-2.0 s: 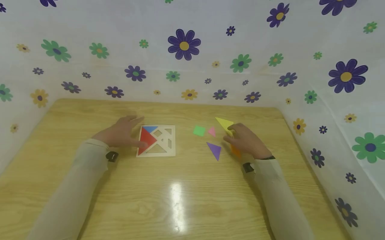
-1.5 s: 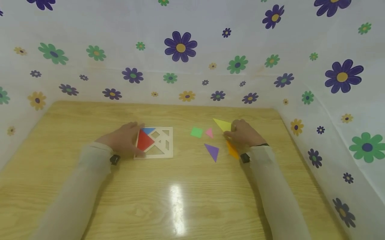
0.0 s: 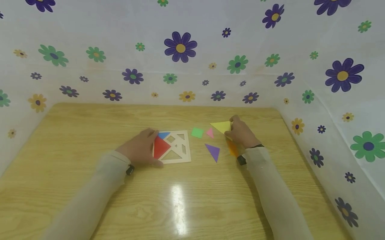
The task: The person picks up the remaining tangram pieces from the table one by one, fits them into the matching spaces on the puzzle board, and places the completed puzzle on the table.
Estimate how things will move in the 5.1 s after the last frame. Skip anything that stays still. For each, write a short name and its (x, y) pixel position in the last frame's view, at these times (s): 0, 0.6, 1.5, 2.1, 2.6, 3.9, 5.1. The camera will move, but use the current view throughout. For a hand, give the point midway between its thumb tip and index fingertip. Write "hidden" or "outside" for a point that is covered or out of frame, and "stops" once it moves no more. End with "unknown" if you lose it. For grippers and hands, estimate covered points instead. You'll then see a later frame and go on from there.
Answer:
large yellow triangle piece: (223, 127) (221, 125) (219, 124) (211, 128) (193, 140) (178, 157) (177, 158)
right hand: (228, 126) (227, 126) (224, 125) (217, 128) (200, 140) (185, 151) (185, 153)

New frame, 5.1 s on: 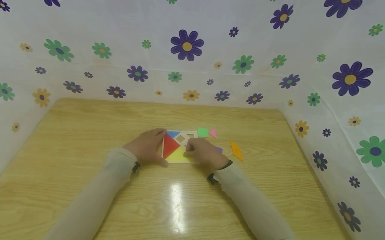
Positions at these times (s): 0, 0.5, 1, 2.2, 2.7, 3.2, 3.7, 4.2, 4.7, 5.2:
orange parallelogram piece: (236, 151) (236, 151) (236, 151) (237, 151) (237, 149) (235, 147) (232, 142) (230, 134) (227, 135) (226, 134)
right hand: (188, 153) (196, 144) (221, 134) (236, 147) (237, 148) (234, 148) (232, 141) (229, 132) stops

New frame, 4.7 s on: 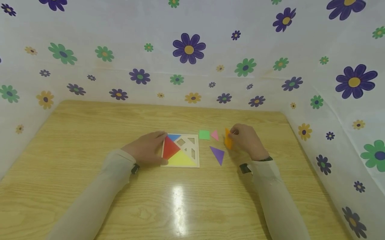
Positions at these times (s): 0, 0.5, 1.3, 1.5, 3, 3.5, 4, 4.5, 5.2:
orange parallelogram piece: (228, 139) (228, 138) (217, 139) (211, 140) (192, 152) stops
right hand: (230, 135) (229, 135) (219, 135) (213, 137) (194, 148) (196, 148) (196, 149) (197, 149) (217, 131)

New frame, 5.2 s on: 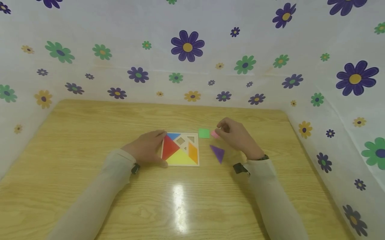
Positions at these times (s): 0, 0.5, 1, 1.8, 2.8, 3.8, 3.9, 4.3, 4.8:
green square piece: (204, 133) (204, 133) (204, 133) (204, 133) (203, 134) (207, 135) (206, 135) (207, 132) (208, 127)
right hand: (216, 130) (219, 130) (220, 131) (219, 133) (211, 137) (214, 134) (213, 133) (214, 132) (213, 128)

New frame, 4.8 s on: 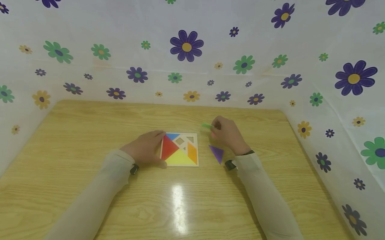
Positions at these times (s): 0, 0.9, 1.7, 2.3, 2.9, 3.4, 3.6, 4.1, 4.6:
green square piece: (207, 127) (206, 126) (198, 130) (182, 138) (180, 141) stops
right hand: (212, 128) (212, 125) (203, 129) (188, 136) (187, 139) (186, 140) (185, 139) (187, 136) (210, 133)

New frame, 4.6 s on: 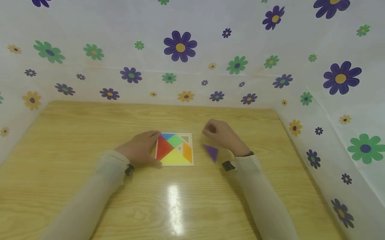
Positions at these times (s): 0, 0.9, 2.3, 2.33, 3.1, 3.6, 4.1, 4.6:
right hand: (205, 132) (212, 137) (208, 139) (208, 139) (211, 142) (209, 139) (210, 137) (211, 135)

